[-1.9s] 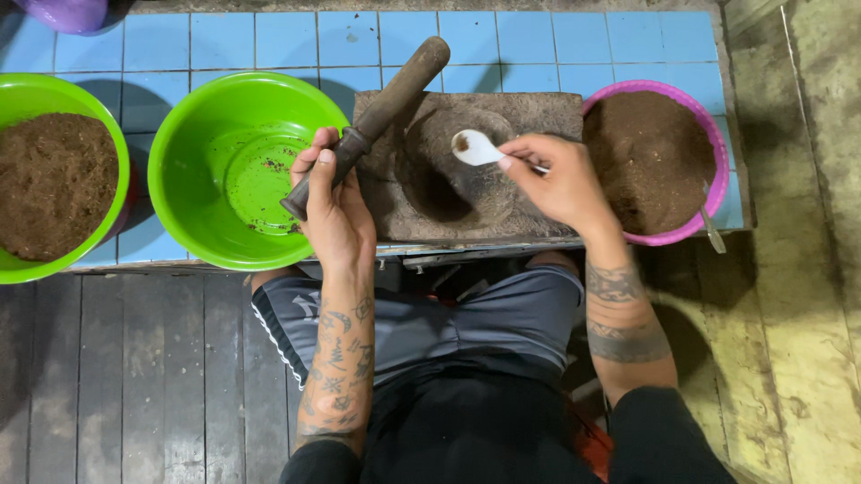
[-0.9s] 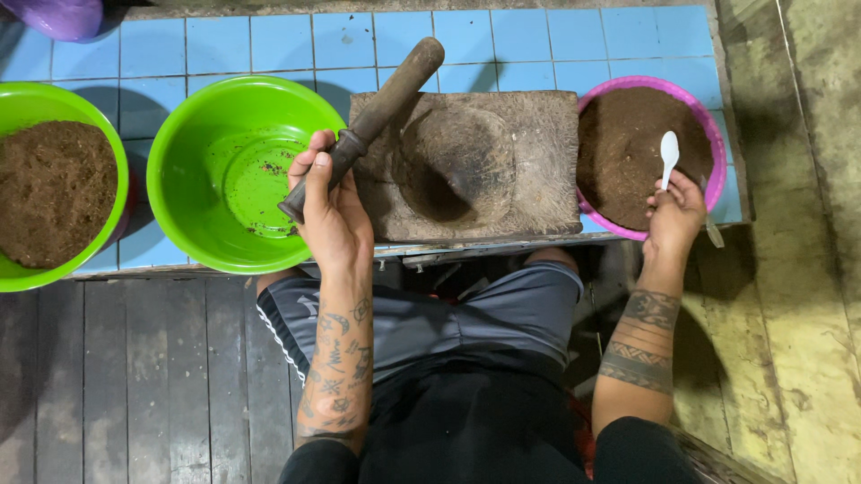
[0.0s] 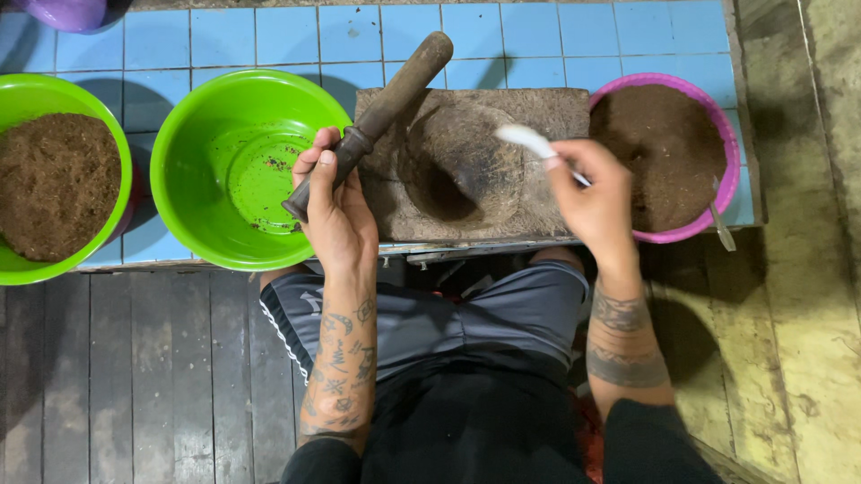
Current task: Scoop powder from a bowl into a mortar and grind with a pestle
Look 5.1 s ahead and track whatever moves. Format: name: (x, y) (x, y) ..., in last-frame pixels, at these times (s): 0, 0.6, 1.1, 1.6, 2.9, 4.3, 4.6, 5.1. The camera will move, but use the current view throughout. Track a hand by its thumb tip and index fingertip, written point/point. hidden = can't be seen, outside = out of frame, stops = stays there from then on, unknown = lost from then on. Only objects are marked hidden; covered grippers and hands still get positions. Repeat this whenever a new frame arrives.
white plastic spoon: (545, 149) (458, 167) (458, 179) (460, 183) (464, 195) (453, 177) (452, 171) (457, 177)
right hand: (544, 161)/(544, 145) (461, 156)/(465, 161) (456, 160)/(467, 167) (465, 169)/(476, 176) (467, 199)/(480, 187) (451, 179)/(469, 167) (454, 168)/(470, 162) (462, 160)/(471, 170)

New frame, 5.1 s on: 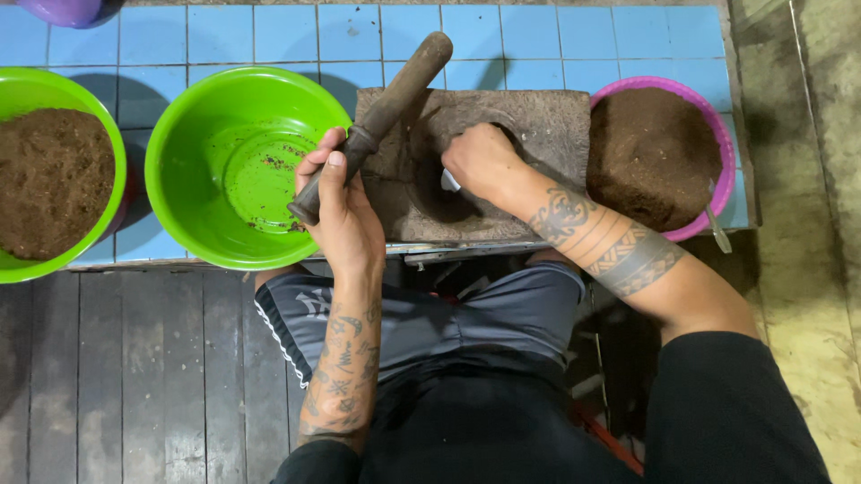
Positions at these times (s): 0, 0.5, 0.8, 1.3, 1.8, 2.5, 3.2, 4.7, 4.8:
white plastic spoon: (457, 176) (461, 188) (459, 195) (451, 186) (449, 184) (458, 185) (454, 186) (499, 162) (499, 162)
right hand: (462, 159)/(471, 169) (461, 188)/(475, 180) (459, 198)/(473, 189) (449, 186)/(465, 183) (448, 184)/(461, 182) (453, 182)/(469, 182) (451, 182)/(471, 185) (508, 158)/(506, 170) (508, 157)/(506, 170)

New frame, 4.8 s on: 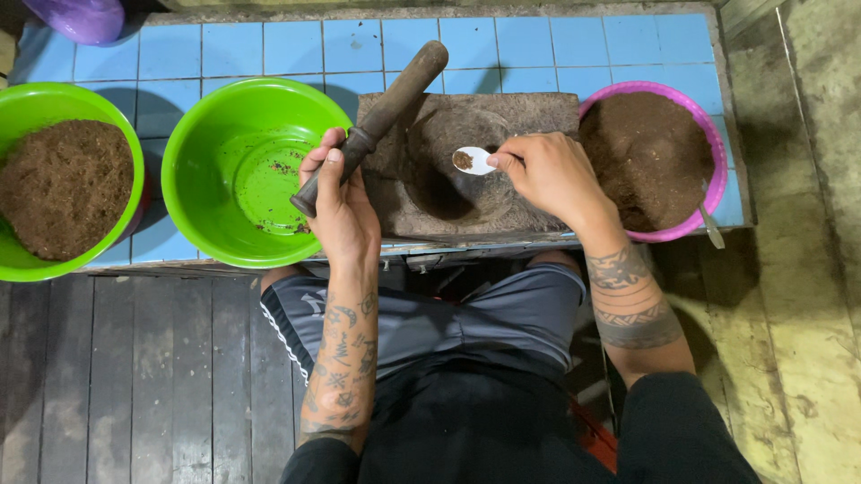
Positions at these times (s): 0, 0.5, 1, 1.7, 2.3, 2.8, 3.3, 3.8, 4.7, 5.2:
dark wooden pestle: (370, 128) (370, 129) (371, 128) (373, 128) (371, 130) (381, 133) (400, 139) stops
white plastic spoon: (492, 161) (495, 160) (615, 138) (679, 155) (502, 142) (501, 151) (506, 148) (528, 141) (510, 167) (501, 173)
left hand: (333, 155)/(325, 155) (333, 154)/(325, 153) (333, 157)/(325, 156) (337, 159)/(331, 155) (341, 158)/(332, 157) (364, 163)/(356, 158) (404, 179)/(393, 166) (407, 176)/(396, 167) (401, 178)/(390, 171) (403, 182)/(392, 174)
right hand: (500, 156)/(499, 168) (501, 153)/(503, 170) (619, 131)/(614, 147) (687, 171)/(677, 156) (515, 155)/(498, 139) (512, 161)/(495, 145) (515, 162)/(505, 144) (535, 154)/(527, 133) (524, 175)/(516, 162) (517, 179)/(506, 166)

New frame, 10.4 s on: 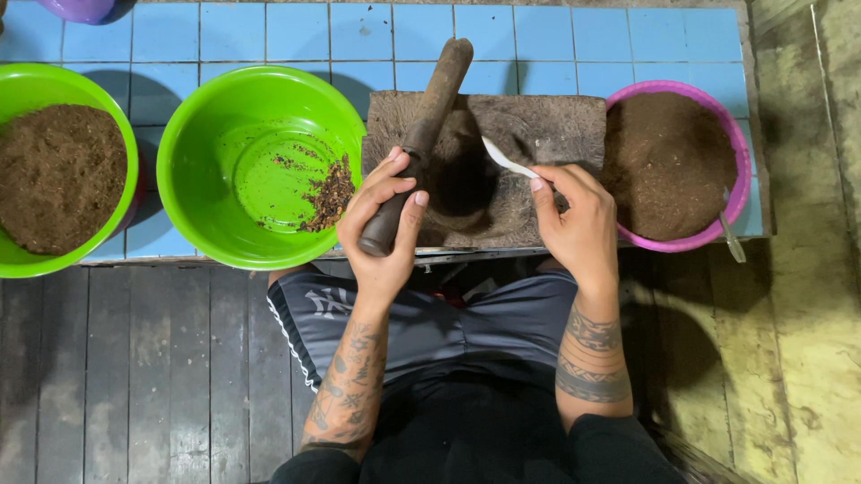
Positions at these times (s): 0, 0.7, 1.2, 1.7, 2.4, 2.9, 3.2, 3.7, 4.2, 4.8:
dark wooden pestle: (418, 145) (419, 145) (418, 150) (420, 149) (431, 152) (426, 147) (430, 151) (430, 152) (442, 146) (441, 149)
white plastic spoon: (515, 165) (524, 168) (529, 155) (481, 95) (437, 89) (449, 88) (439, 83) (442, 85) (438, 92) (302, 159)
left hand: (426, 191)/(416, 185) (428, 190)/(418, 184) (433, 193)/(424, 185) (440, 204)/(431, 190) (453, 212)/(443, 182) (459, 207)/(437, 171) (456, 207)/(431, 166) (460, 209)/(431, 168) (467, 216)/(434, 176) (287, 216)/(289, 205)
right hand: (537, 179)/(527, 171) (539, 181)/(536, 169) (514, 173)/(526, 158) (464, 114)/(473, 114) (425, 126)/(438, 115) (463, 121)/(450, 106) (456, 184)/(412, 126) (426, 198)/(418, 140) (445, 181)/(423, 146) (458, 180)/(428, 156)

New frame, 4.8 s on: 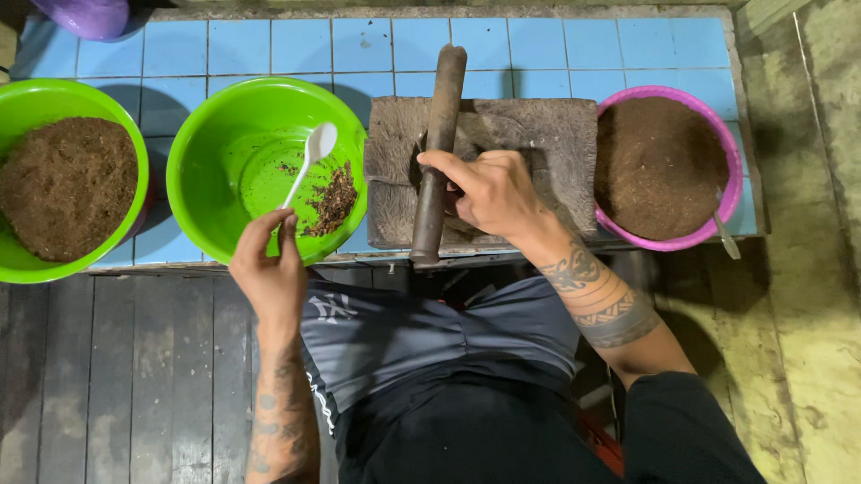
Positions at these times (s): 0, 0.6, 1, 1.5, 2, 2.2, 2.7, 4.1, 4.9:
dark wooden pestle: (439, 153) (452, 150) (490, 140) (552, 103) (573, 147) (563, 158) (550, 167) stops
white plastic spoon: (305, 165) (301, 217) (311, 216) (312, 212) (313, 208) (312, 208) (291, 188) (310, 183) (276, 208)
left hand: (291, 220)/(292, 209) (285, 237)/(278, 239) (302, 234)/(306, 225) (298, 231)/(305, 220) (304, 234)/(306, 224) (298, 232)/(296, 229) (271, 208)/(276, 220) (284, 199)/(301, 193) (258, 221)/(270, 209)
right hand: (455, 182)/(426, 159) (440, 183)/(435, 150) (471, 156)/(482, 140) (640, 83)/(612, 98) (688, 105)/(643, 125) (668, 105)/(626, 126) (634, 106)/(598, 135) (613, 117)/(591, 144) (604, 122)/(590, 145)

